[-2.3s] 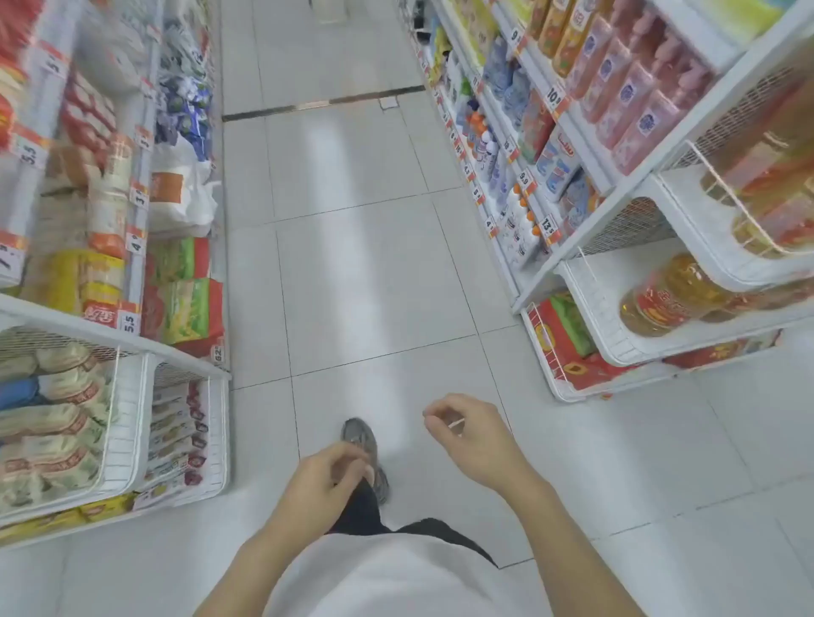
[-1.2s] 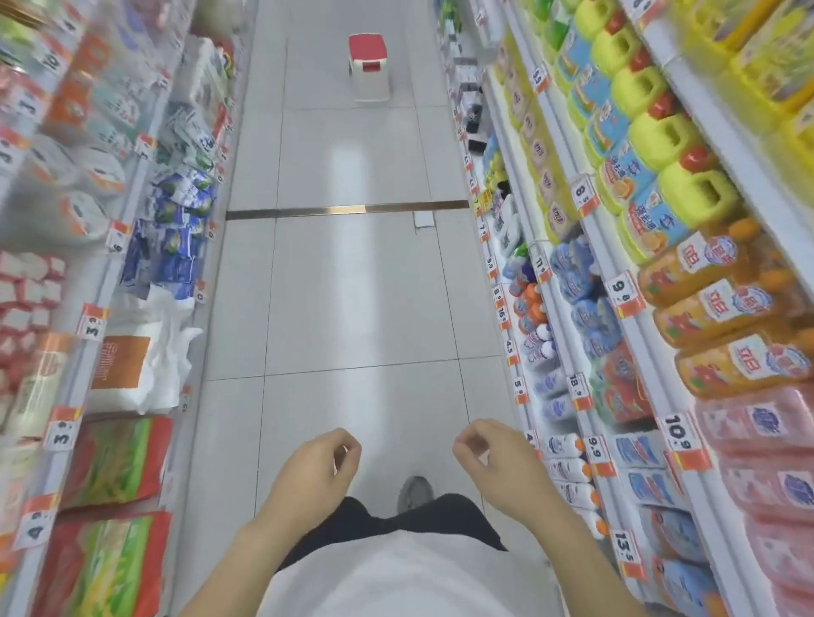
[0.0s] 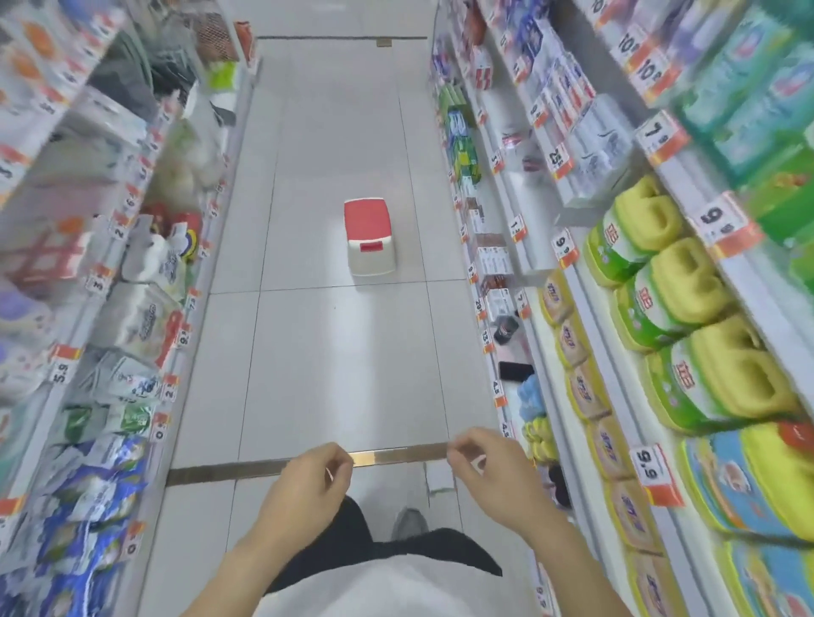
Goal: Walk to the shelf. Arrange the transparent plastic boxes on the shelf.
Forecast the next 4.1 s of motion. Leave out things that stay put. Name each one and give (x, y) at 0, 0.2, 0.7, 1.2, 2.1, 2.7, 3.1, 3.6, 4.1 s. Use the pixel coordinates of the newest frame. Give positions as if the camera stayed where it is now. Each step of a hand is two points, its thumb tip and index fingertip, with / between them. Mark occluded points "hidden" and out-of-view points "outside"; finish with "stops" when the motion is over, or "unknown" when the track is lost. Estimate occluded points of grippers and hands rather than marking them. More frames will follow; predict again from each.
clear box with red and blue label: hidden hidden hidden hidden hidden (521, 151) (524, 157) (534, 160) (540, 172)
left hand: (348, 464)/(352, 478) (338, 350)/(341, 358) (370, 148)/(373, 152) (430, 62)/(430, 64) (482, 87)/(482, 87) (507, 137)/(517, 133) (507, 144)/(522, 138) (506, 137)/(520, 132) (509, 134)/(525, 116)
right hand: (451, 455)/(447, 460) (424, 310)/(421, 314) (432, 154)/(430, 155) (472, 84)/(470, 85) (491, 111)/(489, 111) (501, 145)/(520, 147) (503, 146)/(531, 141) (523, 144)/(538, 145) (523, 159)/(543, 159)

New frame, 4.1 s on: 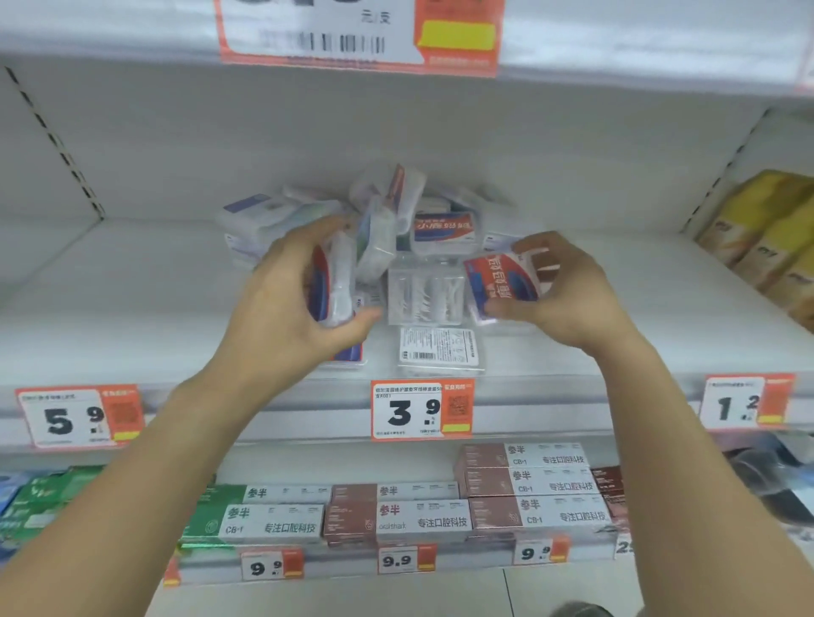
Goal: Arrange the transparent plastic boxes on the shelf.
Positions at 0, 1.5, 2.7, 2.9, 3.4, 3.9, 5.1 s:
clear box with red and blue label: (331, 280) (661, 335) stops
clear box with red and blue label: (501, 285) (732, 334) stops
clear plastic box: hidden hidden (263, 213) (178, 248) (42, 327) (4, 348) hidden
clear box with lilac label: (511, 229) (511, 229) (464, 182) (304, 239) (130, 324) (87, 322) (68, 338)
clear box with blue-green label: (305, 231) (305, 231) (305, 231) (305, 231) (305, 231) (305, 231) (286, 254)
clear box with pink-yellow label: (426, 294) (500, 300) (496, 306) stops
left hand: (379, 313)/(347, 225) (486, 305)/(476, 281) (283, 242)/(252, 166) (188, 281)/(169, 216) (47, 329)/(30, 288) (21, 274)/outside (307, 281)/(290, 255)
right hand: (483, 304)/(514, 251) (517, 282)/(521, 274) (440, 183)/(477, 144) (289, 259)/(307, 205) (146, 348)/(135, 278) (82, 313)/(105, 263) (359, 237)/(369, 223)

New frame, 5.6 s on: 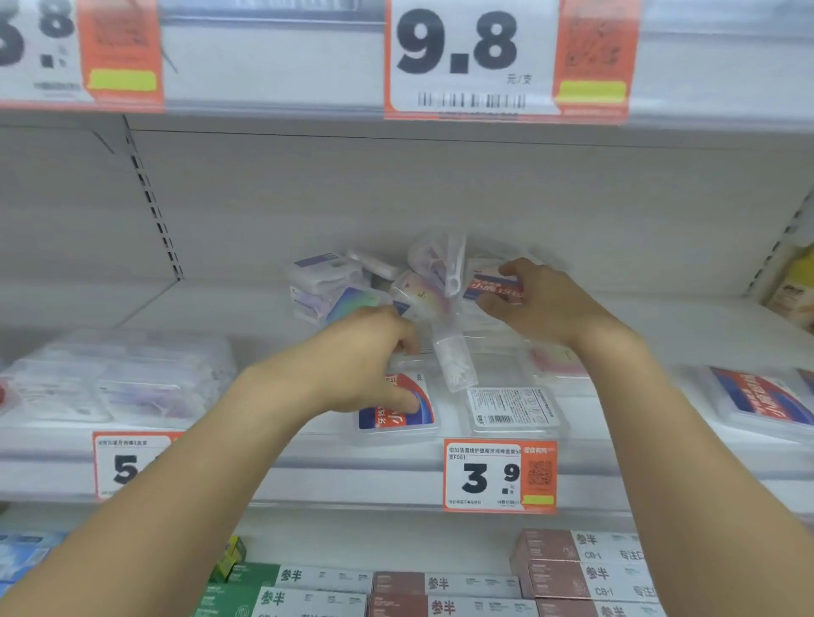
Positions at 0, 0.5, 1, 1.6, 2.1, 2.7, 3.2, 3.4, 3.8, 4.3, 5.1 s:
clear box with red and blue label: (397, 403) (391, 395) (408, 279) (742, 336) (798, 346) outside outside outside outside outside (759, 358)
clear box with red and blue label: (493, 288) (466, 274) (551, 296) hidden hidden hidden hidden hidden hidden hidden hidden
clear box with red and blue label: hidden (385, 316) (385, 316) (385, 316) (404, 306) (389, 294) (693, 254) (778, 287) hidden hidden hidden
clear box with red and blue label: (455, 263) (455, 263) (455, 263) (455, 263) (455, 263) (452, 262) (449, 261) (448, 259) (479, 238) (727, 326) (678, 317)
left hand: (421, 399)/(419, 343) (406, 427)/(386, 370) (409, 230)/(374, 221) (683, 341)/(642, 281) (402, 309)/(421, 295) (360, 244)/(376, 256) (463, 270)/(449, 234) (491, 274)/(453, 227) (504, 246)/(485, 216) (805, 396)/(750, 311) (588, 295)/(580, 306)
right hand: (479, 301)/(499, 270) (470, 262)/(495, 218) (549, 264)/(554, 255) (722, 310)/(696, 288) (781, 320)/(806, 301) (460, 282)/(451, 261) (656, 244)/(682, 229) (764, 288)/(768, 283) (709, 283)/(696, 286) outside outside

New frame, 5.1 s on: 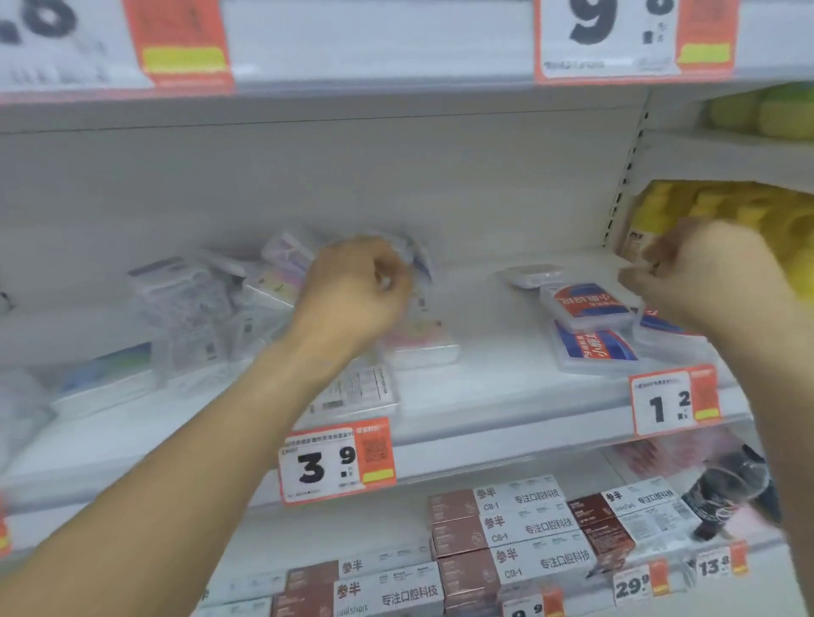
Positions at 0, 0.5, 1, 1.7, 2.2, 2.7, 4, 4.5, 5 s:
clear box with red and blue label: (588, 305) (588, 305) hidden hidden (626, 308) (634, 288) (614, 286) stops
clear box with red and blue label: (165, 276) (188, 285) (152, 281) (315, 278) (541, 307) (566, 290) stops
clear box with red and blue label: (229, 263) (229, 263) (213, 260) (422, 230) hidden hidden hidden hidden hidden
clear box with red and blue label: hidden hidden hidden hidden hidden hidden (372, 249) (289, 251) (291, 270)
clear plastic box: hidden hidden hidden hidden (186, 298) (186, 298) (186, 298) (188, 283) (159, 285)
left hand: (401, 269)/(401, 281) (180, 306)/(176, 270) (99, 238)/(113, 271) (290, 241)/(281, 230) (531, 272)/(500, 272) (549, 295)/(514, 279) (334, 329)/(330, 305) (199, 298)/(166, 247) (158, 295)/(126, 244)
right hand: (616, 280)/(649, 274) (235, 312)/(231, 297) (220, 288)/(228, 261) (411, 227)/(416, 193) (619, 343)/(623, 297) (675, 255)/(666, 246) (381, 254)/(386, 242) (313, 247)/(275, 176) (302, 267)/(293, 243)

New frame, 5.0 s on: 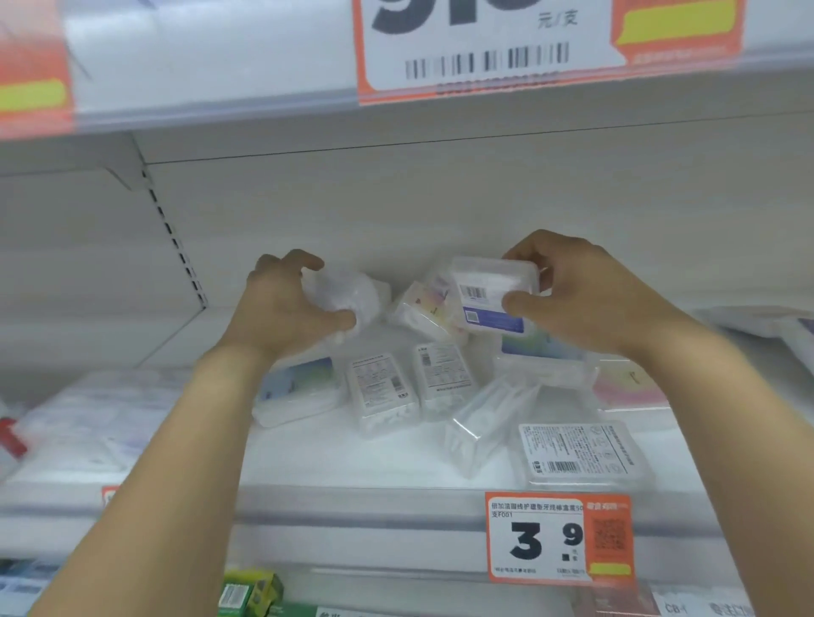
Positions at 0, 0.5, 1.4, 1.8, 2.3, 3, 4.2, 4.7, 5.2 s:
clear box with red and blue label: (493, 296) (366, 288) (543, 278) outside hidden hidden hidden hidden hidden
clear plastic box: (341, 300) (206, 323) hidden hidden hidden hidden hidden hidden hidden
clear box with red and blue label: hidden hidden hidden (538, 275) (538, 275) (490, 261) outside outside outside
left hand: (350, 312)/(323, 260) (217, 317)/(178, 298) (532, 309)/(516, 234) (681, 406)/(640, 348) (652, 371)/(619, 336) (505, 332)/(502, 310) (683, 422)/(634, 360) (676, 421)/(646, 365) (649, 361)/(623, 333)
right hand: (509, 294)/(498, 267) (354, 246)/(399, 230) (578, 307)/(586, 246) outside outside (498, 273)/(492, 246) outside outside (779, 240)/(787, 226)

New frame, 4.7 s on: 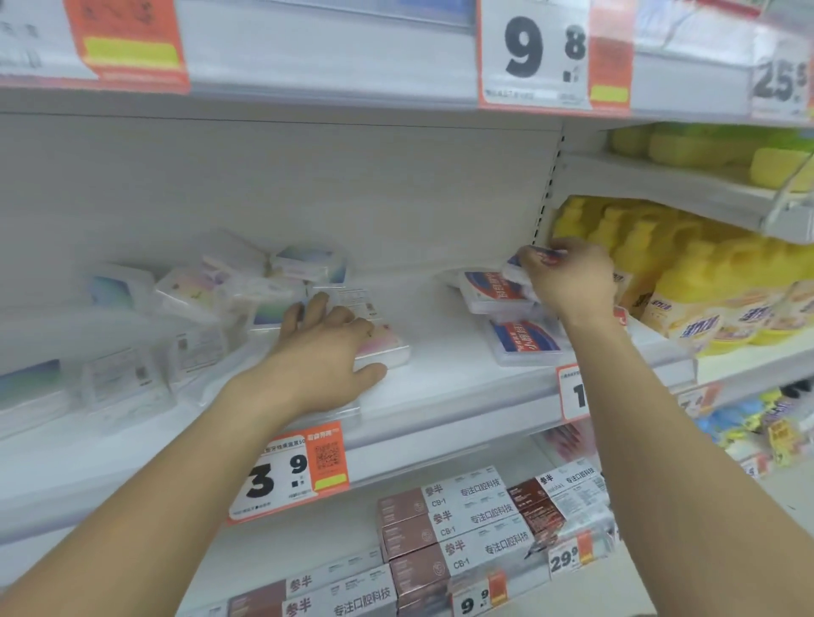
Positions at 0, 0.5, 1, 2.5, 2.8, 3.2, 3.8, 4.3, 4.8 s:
clear box with red and blue label: (537, 265) (511, 262) (478, 259) hidden hidden hidden hidden hidden hidden
clear box with lilac label: (233, 252) (233, 252) (233, 252) (233, 252) (226, 255) (135, 233) outside outside outside
clear box with blue-green label: (32, 394) (32, 394) hidden hidden (106, 366) (92, 372) stops
clear box with blue-green label: (272, 317) (264, 315) (256, 313) (285, 339) (285, 339) (285, 339) hidden hidden hidden
left hand: (387, 358)/(376, 321) (350, 315)/(346, 296) (197, 340)/(188, 331) (144, 360)/(149, 331) (132, 365)/(129, 335) (28, 326)/(33, 306) outside outside outside
right hand: (521, 243)/(538, 248) (432, 219)/(441, 209) (211, 349)/(236, 298) (209, 276)/(219, 237) (181, 295)/(219, 232) (36, 183)/(109, 200) outside outside outside

